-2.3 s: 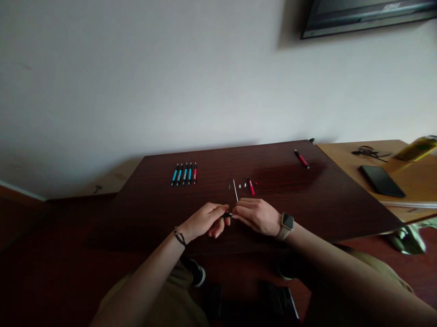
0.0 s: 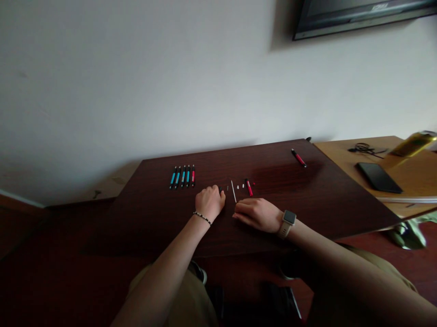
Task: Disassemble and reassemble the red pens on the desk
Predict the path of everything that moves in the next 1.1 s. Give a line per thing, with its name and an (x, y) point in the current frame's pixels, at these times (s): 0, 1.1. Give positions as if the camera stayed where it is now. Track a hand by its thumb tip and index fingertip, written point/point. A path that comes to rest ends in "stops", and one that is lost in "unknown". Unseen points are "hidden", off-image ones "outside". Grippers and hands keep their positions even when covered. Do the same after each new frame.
left hand: (222, 191)/(216, 194) (233, 218)/(236, 210)

